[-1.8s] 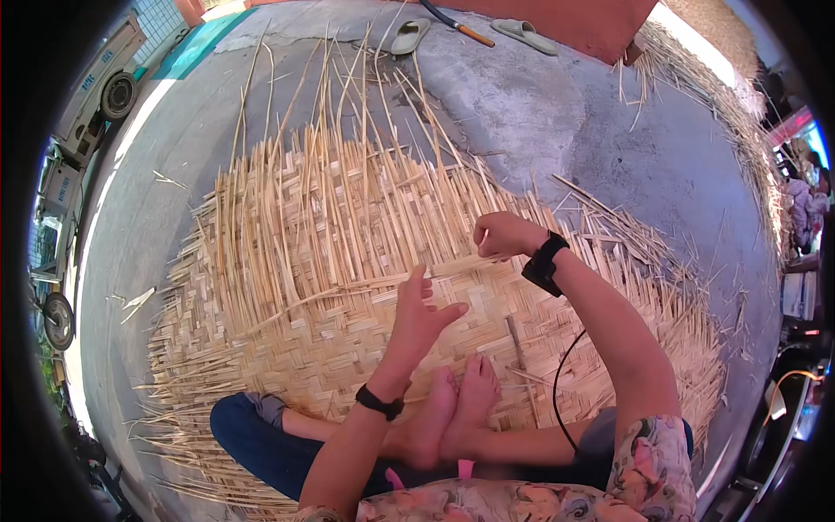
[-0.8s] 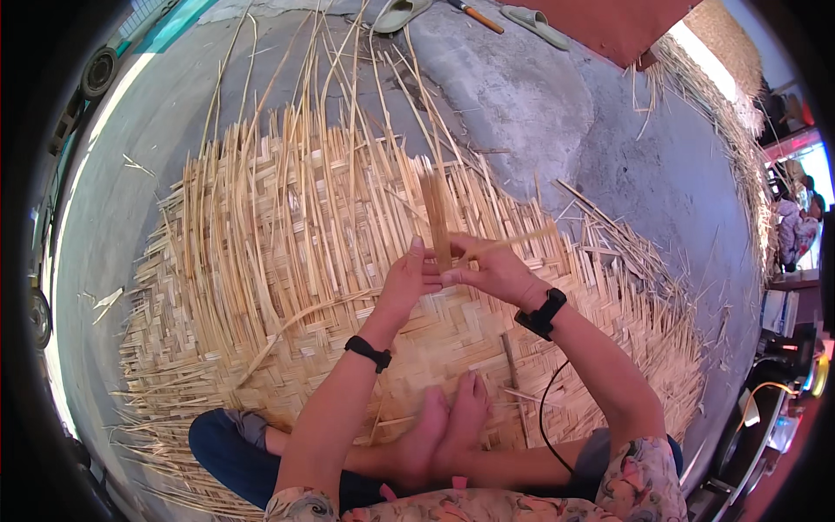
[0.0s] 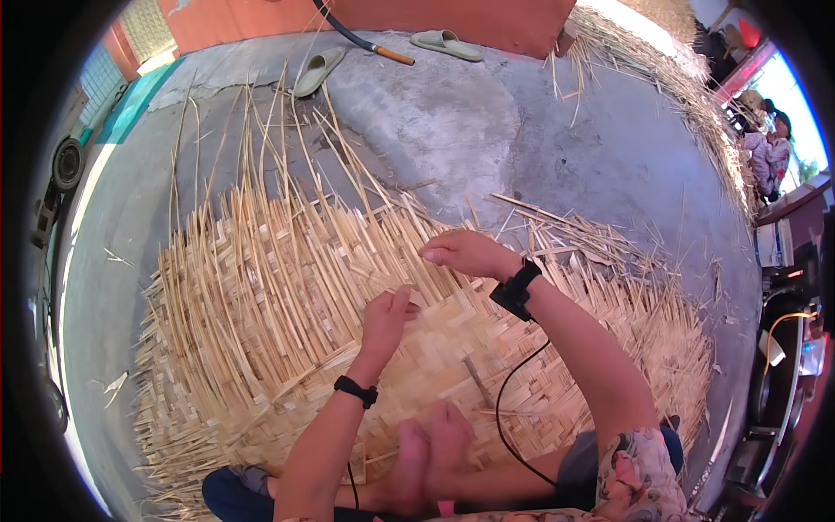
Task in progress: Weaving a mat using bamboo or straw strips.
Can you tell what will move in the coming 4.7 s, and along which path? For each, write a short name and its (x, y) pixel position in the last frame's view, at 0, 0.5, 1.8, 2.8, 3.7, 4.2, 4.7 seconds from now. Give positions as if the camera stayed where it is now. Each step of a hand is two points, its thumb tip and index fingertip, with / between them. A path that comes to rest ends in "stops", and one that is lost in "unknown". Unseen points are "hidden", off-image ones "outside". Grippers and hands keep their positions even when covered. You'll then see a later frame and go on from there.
left hand: (413, 292)/(414, 295) (393, 295)/(409, 300) (405, 297)/(417, 298) (421, 285)/(428, 290) (470, 305)/(469, 297) (458, 284)/(457, 280) (359, 283)/(351, 274)
right hand: (425, 255)/(426, 255) (428, 251)/(428, 244) (432, 284)/(438, 277) (446, 291)/(442, 281) (469, 242)/(466, 243) (464, 281)/(460, 263) (455, 251)/(462, 241)

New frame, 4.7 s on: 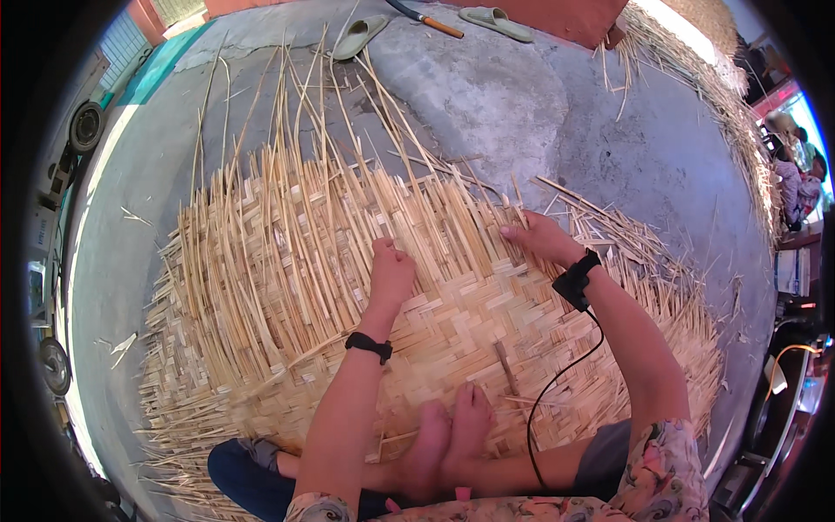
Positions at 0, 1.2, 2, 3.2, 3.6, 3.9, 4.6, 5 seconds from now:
long flat bamboo strip: (320, 348) (282, 348) (279, 337) (286, 281) (285, 276) (285, 268) (358, 264) (324, 312)
left hand: (398, 252)/(389, 241) (309, 343)/(308, 338) (299, 328)/(292, 328) (304, 299)/(305, 294) (312, 292)/(306, 293) (317, 303)/(310, 298) (331, 313)/(326, 296) (319, 331)/(319, 302)
right hand: (503, 230)/(509, 220) (422, 301)/(412, 283) (337, 335)/(345, 327) (359, 337)/(362, 327) (354, 337)/(357, 328) (358, 335)/(359, 327) (362, 307)/(371, 311) (339, 315)/(336, 312)

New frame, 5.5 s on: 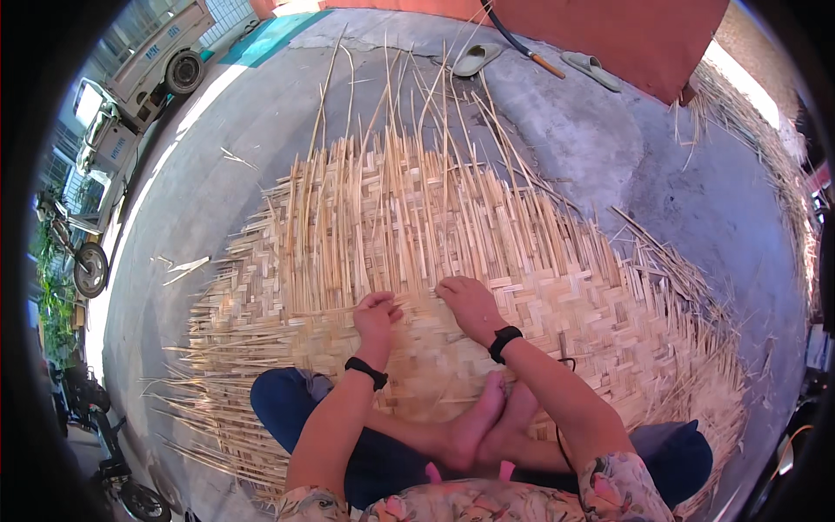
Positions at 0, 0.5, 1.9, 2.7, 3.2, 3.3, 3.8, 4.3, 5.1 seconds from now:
long flat bamboo strip: (388, 286) (351, 298) (426, 236) hidden hidden hidden hidden hidden hidden
left hand: (390, 298)/(390, 290) (265, 339)/(267, 332) (362, 255)/(383, 260) (335, 318)/(342, 306) (369, 239)/(376, 236) (372, 220)/(379, 217) (380, 224)/(376, 220) (344, 303)/(340, 296) (387, 317)/(376, 301)
right hand: (459, 297)/(445, 283) (397, 295)/(387, 288) (413, 270)/(410, 264) (388, 285)/(388, 274) (383, 285)/(387, 279) (382, 284)/(386, 277) (382, 287)/(394, 274) (375, 286)/(372, 276) (382, 288)/(384, 276)

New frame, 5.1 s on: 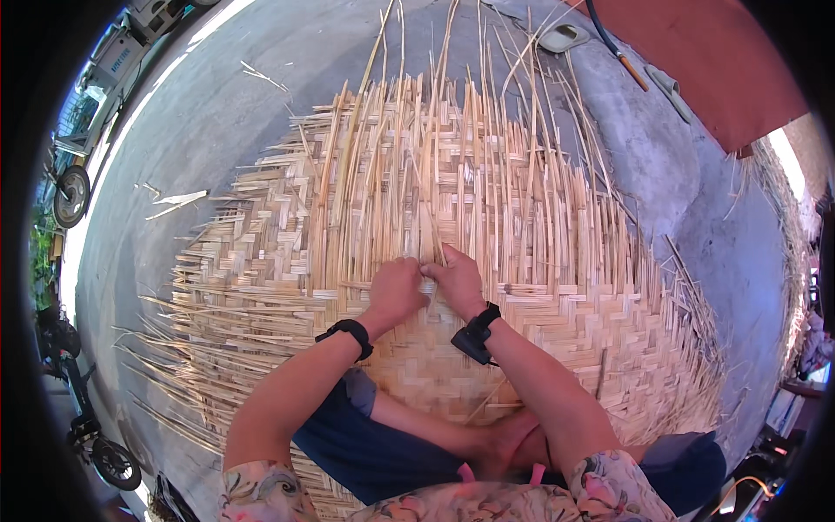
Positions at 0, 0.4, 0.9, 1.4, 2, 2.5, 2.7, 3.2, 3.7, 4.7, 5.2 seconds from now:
left hand: (423, 301)/(414, 282) (431, 301)/(416, 282) (389, 251)/(384, 250) (365, 247)/(365, 233) (362, 278)/(366, 267) (319, 268)/(313, 235) (429, 315)/(434, 283) (555, 395)/(562, 380) (569, 405)/(573, 392) (653, 420)/(669, 414) (605, 276)/(597, 296)
right hand: (425, 267)/(427, 253) (429, 268)/(430, 252) (511, 305)/(505, 288) (386, 299)/(383, 293) (382, 278)/(381, 273) (587, 354)/(572, 328) unknown

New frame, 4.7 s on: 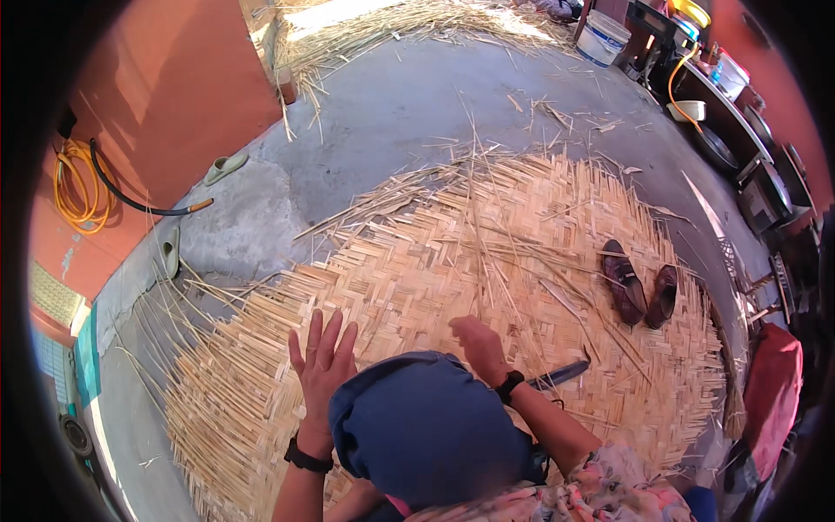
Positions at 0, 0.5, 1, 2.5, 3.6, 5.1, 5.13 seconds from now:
long thin bamboo strip: (480, 254) (480, 254) (500, 274) (739, 273) (208, 476) (228, 419) (227, 418)
left hand: (358, 358)/(356, 337) (215, 391)/(233, 393) (254, 401)/(271, 406) (273, 411)/(282, 396) (256, 456)/(252, 451) (276, 410)/(271, 406) (281, 410)/(276, 405)
right hand: (462, 333)/(457, 327) (530, 315)/(540, 313) (524, 320)/(529, 315) (623, 339)/(618, 330) (278, 447)/(278, 442) (288, 423)/(293, 422) (291, 424)/(297, 424)

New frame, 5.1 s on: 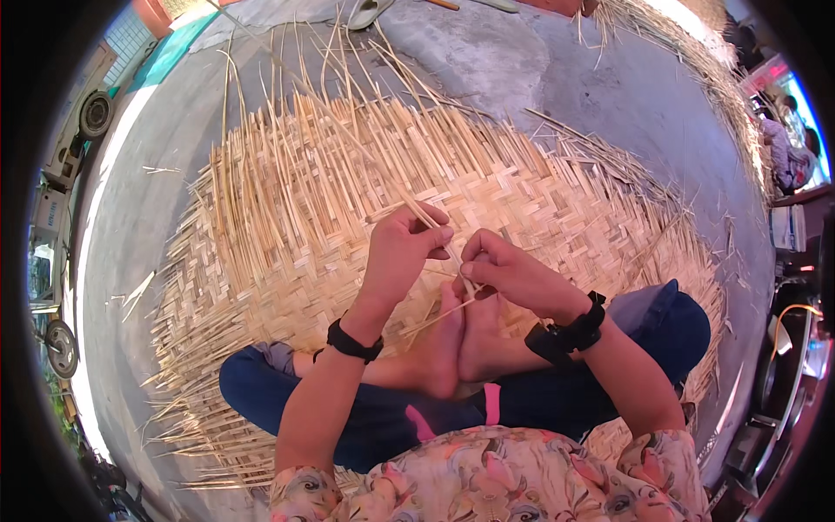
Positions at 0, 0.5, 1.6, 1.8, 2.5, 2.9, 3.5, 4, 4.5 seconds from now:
long thin bamboo strip: (398, 192) (398, 231) (537, 260) (542, 256) (549, 257) (542, 243) (541, 239) (553, 214) (400, 148)
narrow bamboo strip: hidden hidden (484, 280) (483, 271) (486, 264) (488, 271) (478, 276) (489, 271) (462, 271)
left hand: (456, 236)/(450, 226) (386, 202)/(383, 195) (490, 304)/(491, 297) (489, 304)/(488, 296) (491, 300)/(495, 292) (493, 306)/(497, 294) (497, 312)/(492, 297) (497, 312)/(494, 295) (489, 305)/(488, 297)
right hand: (466, 262)/(467, 265) (493, 365)/(492, 365) (496, 328)/(483, 326) (493, 326)/(485, 320) (501, 320)/(496, 313) (502, 321)/(489, 315) (496, 326)/(494, 308) (500, 322)/(498, 304) (483, 322)/(481, 308)

